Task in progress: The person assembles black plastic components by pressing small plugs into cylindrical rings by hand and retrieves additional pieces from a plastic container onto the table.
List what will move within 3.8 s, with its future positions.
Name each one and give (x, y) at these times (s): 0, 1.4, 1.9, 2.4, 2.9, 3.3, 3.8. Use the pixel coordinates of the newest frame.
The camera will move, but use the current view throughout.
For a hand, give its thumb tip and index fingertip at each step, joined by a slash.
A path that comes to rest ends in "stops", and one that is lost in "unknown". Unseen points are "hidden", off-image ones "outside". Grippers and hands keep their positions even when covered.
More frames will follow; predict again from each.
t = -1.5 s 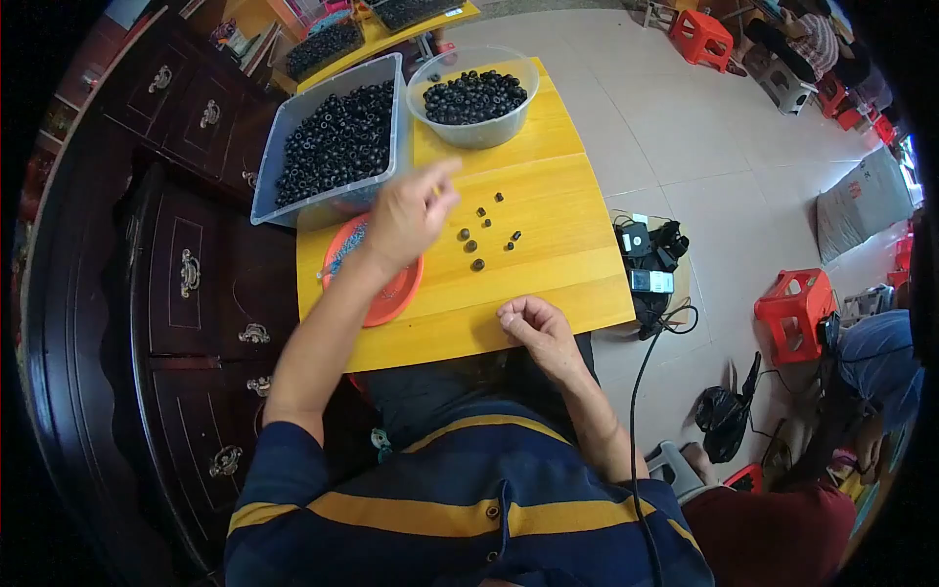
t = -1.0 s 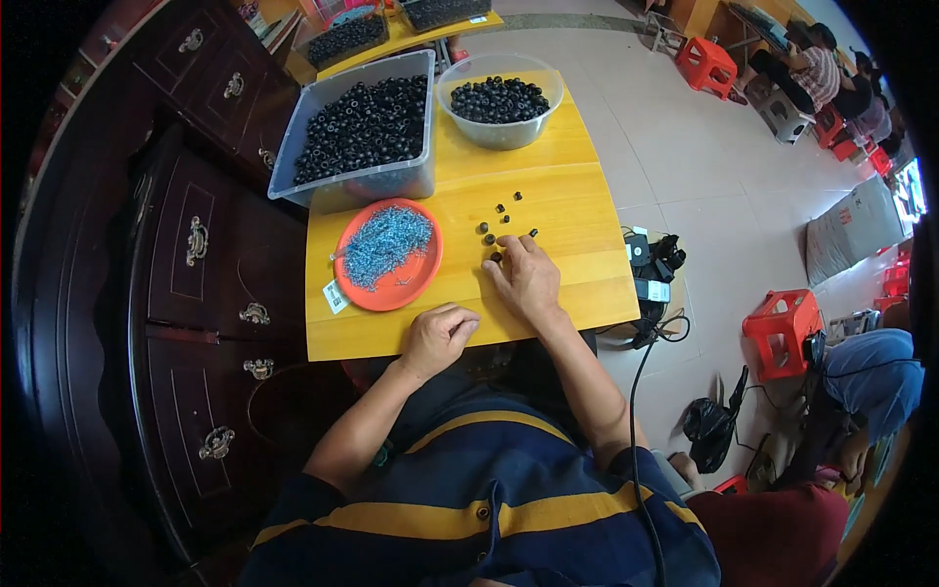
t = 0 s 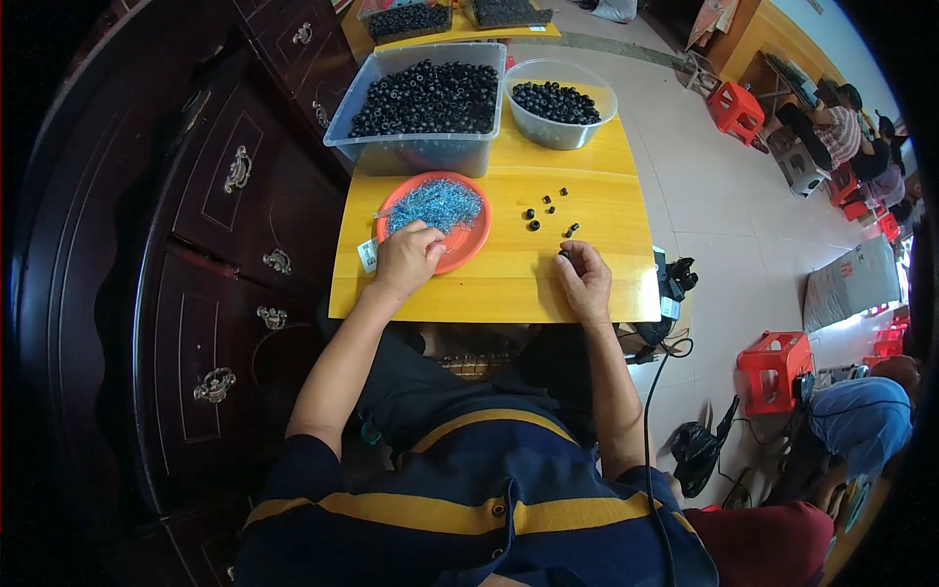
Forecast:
black plastic ring: (563, 254) (537, 274) (540, 277) (553, 267) (564, 269) (565, 267) (549, 283)
small black plug: (568, 233) (568, 233) (568, 233) (568, 233) (566, 234) (549, 242) (544, 284)
left hand: (441, 245)/(439, 239) (526, 272)/(527, 268) (533, 280)/(534, 273) (535, 269)/(539, 257) (564, 242)/(563, 227) (551, 245)/(548, 241) (536, 286)/(537, 280)
right hand: (559, 261)/(565, 249) (541, 282)/(539, 268) (538, 285)/(536, 273) (554, 273)/(554, 260) (565, 273)/(559, 260) (566, 271)/(564, 255) (556, 285)/(550, 272)

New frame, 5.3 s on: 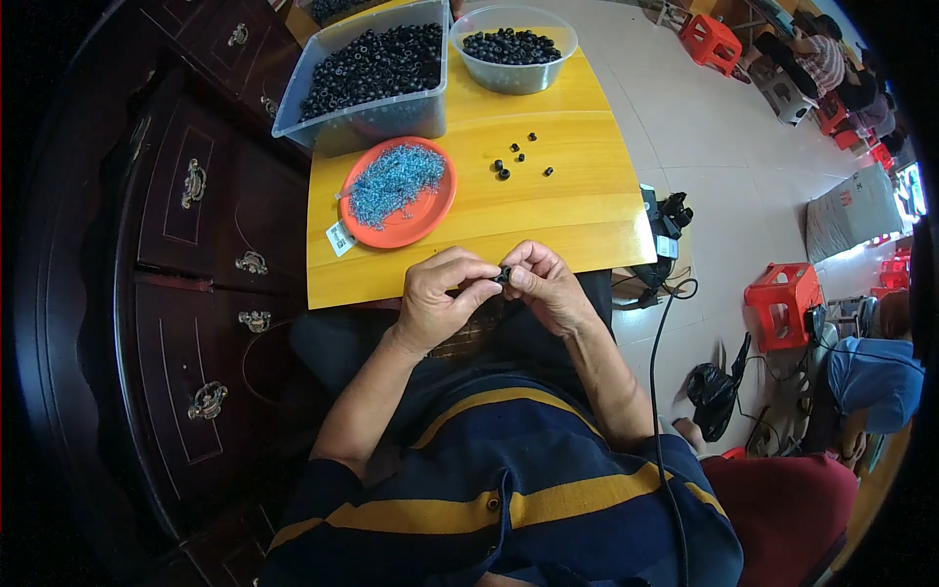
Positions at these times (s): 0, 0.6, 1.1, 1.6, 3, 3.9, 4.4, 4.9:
black plastic ring: (505, 274) (500, 275) (500, 299) (507, 311) (494, 306) (489, 304) (487, 288) (541, 47)
left hand: (498, 289)/(496, 274) (499, 292)/(493, 276) (497, 318)/(505, 290) (512, 326)/(510, 306) (501, 321)/(499, 299) (500, 319)/(493, 298) (491, 304)/(489, 279) (467, 282)/(467, 277)
right hand: (514, 269)/(508, 265) (512, 268)/(505, 261) (510, 293)/(506, 272) (520, 305)/(515, 283) (512, 291)/(506, 286) (500, 304)/(512, 289) (496, 282)/(502, 277) (544, 44)/(540, 42)

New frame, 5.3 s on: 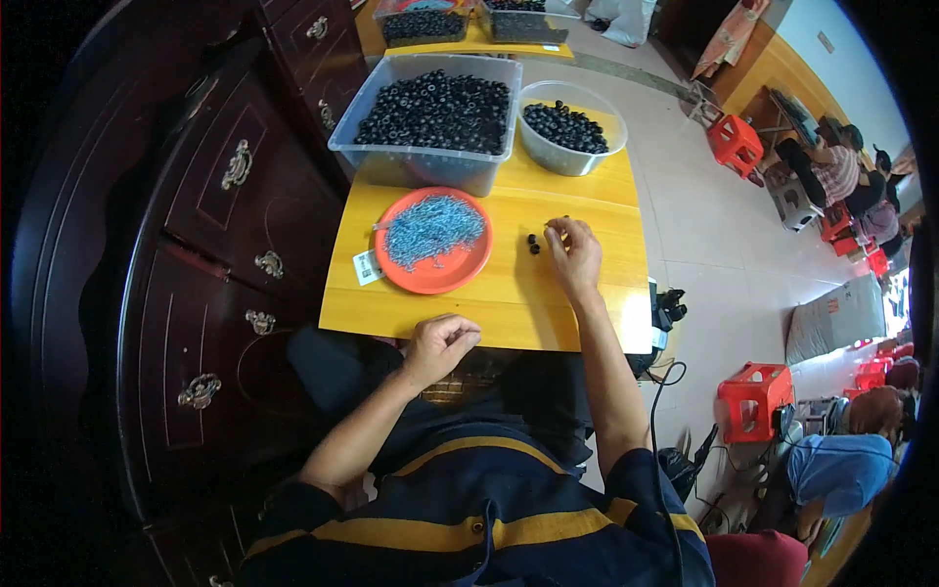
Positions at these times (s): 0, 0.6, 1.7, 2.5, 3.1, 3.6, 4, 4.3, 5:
black plastic ring: (534, 249) (538, 270) stops
left hand: (477, 335)/(475, 333) (443, 261)/(442, 260) (454, 259)/(451, 256) (485, 277)/(483, 273) (521, 307)/(522, 302) (531, 298)/(538, 294) (510, 303)/(513, 302) (519, 306)/(518, 311) (475, 345)/(476, 344)
right hand: (553, 230)/(557, 224) (540, 275)/(544, 263) (547, 265)/(553, 255) (536, 282)/(539, 271) (536, 300)/(524, 306) (541, 297)/(529, 304) (523, 306)/(520, 310) (535, 300)/(535, 303) (456, 271)/(459, 264)

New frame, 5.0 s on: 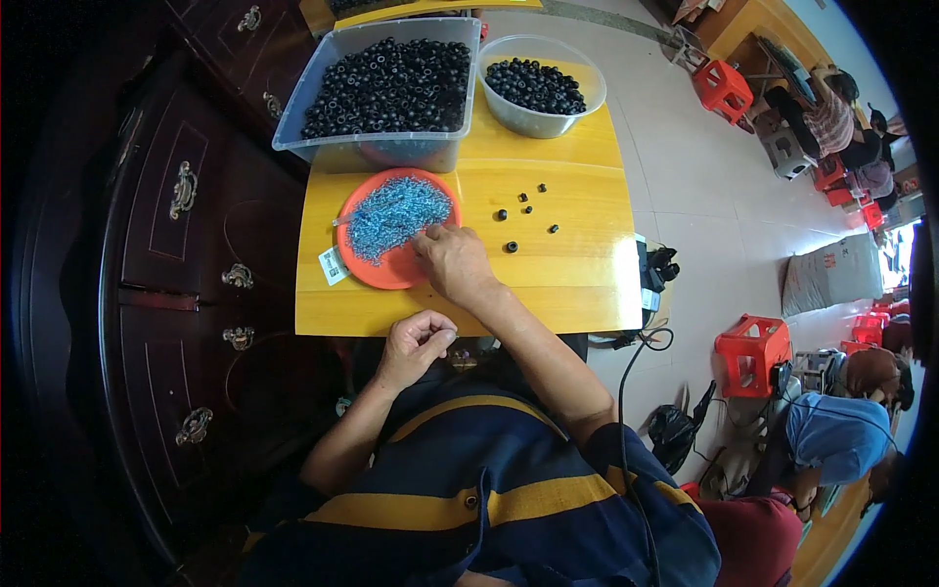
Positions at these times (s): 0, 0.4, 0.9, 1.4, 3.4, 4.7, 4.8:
black plastic ring: (511, 247) (511, 247) (511, 245) (512, 267) (565, 266) (549, 285) (540, 285)
small black plug: (527, 208) (527, 208) (527, 208) (527, 208) (527, 208) (508, 281) (504, 285)
left hand: (451, 334)/(453, 333) (459, 326)/(460, 326) (460, 327)/(460, 327) (468, 309)/(469, 308) (517, 242)/(521, 217) (500, 286)/(509, 271) (500, 289)/(506, 275)
right hand: (423, 256)/(426, 249) (525, 216)/(527, 208) (512, 245)/(520, 233) (511, 272)/(508, 261) (565, 271)/(552, 259) (550, 284)/(538, 273) (543, 285)/(531, 275)

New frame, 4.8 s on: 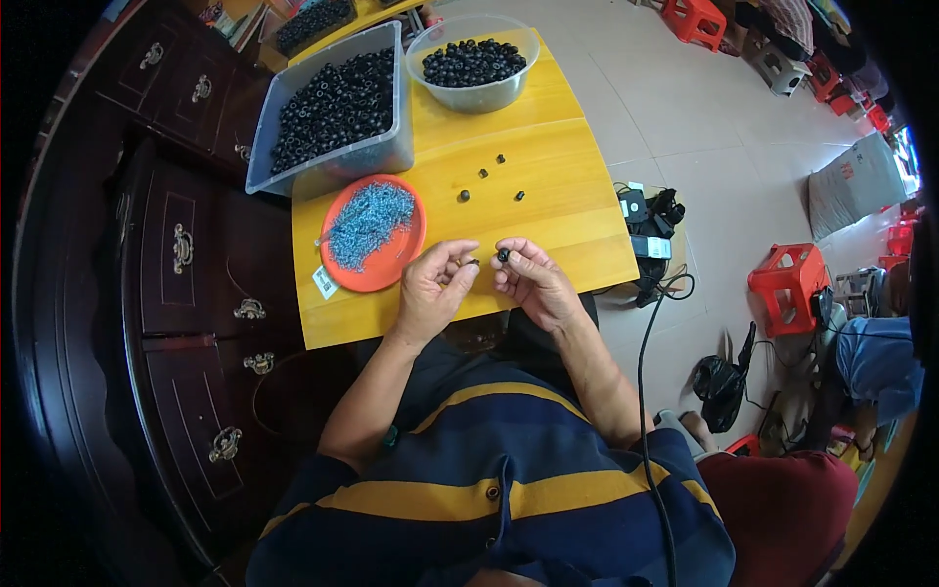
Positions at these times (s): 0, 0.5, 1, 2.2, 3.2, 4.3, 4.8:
black plastic ring: (503, 254) (486, 267) (487, 271) (481, 273) (474, 283) (473, 293) (478, 290)
left hand: (473, 267)/(476, 253) (473, 275)/(473, 268) (480, 278)/(476, 271) (473, 282)/(469, 274) (480, 298)/(479, 275) (482, 305)/(472, 283) (486, 305)/(484, 274)
right hand: (515, 254)/(503, 246) (499, 263)/(489, 262) (498, 268)/(492, 264) (491, 271)/(487, 267) (487, 276)/(487, 278) (486, 285)/(488, 286) (495, 282)/(496, 285)

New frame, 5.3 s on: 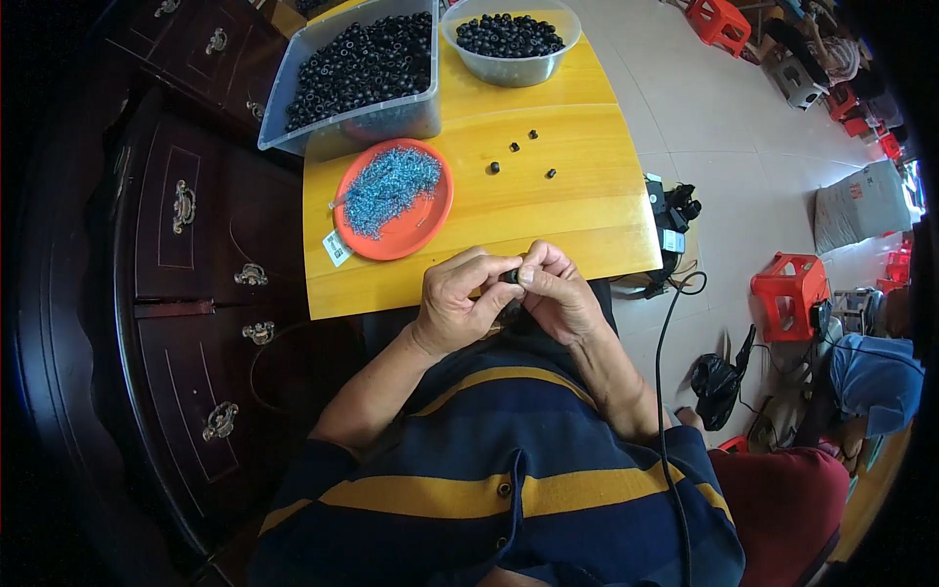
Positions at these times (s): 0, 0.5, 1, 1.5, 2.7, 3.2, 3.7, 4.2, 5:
black plastic ring: (511, 276) (503, 277) (497, 282) (505, 279) (491, 284) (501, 205) hidden hidden hidden
black plastic ring: (493, 167) (493, 167) (493, 167) (493, 167) (493, 167) (493, 167) (493, 167) (494, 173) (506, 224)
left hand: (517, 286)/(518, 262) (509, 287)/(512, 260) (506, 294)/(506, 266) (514, 291)/(515, 268) (498, 294)/(497, 273) (469, 287)/(468, 270) (426, 246)/(421, 235) (425, 225)/(421, 223) (422, 218)/(418, 214)
right hand: (530, 268)/(529, 271) (524, 266)/(510, 270) (512, 273)/(502, 286) (524, 267)/(506, 279) (504, 276)/(493, 282) (514, 198)/(512, 207) (516, 143)/(516, 132) (497, 179)/(506, 173) (504, 230)/(500, 220)

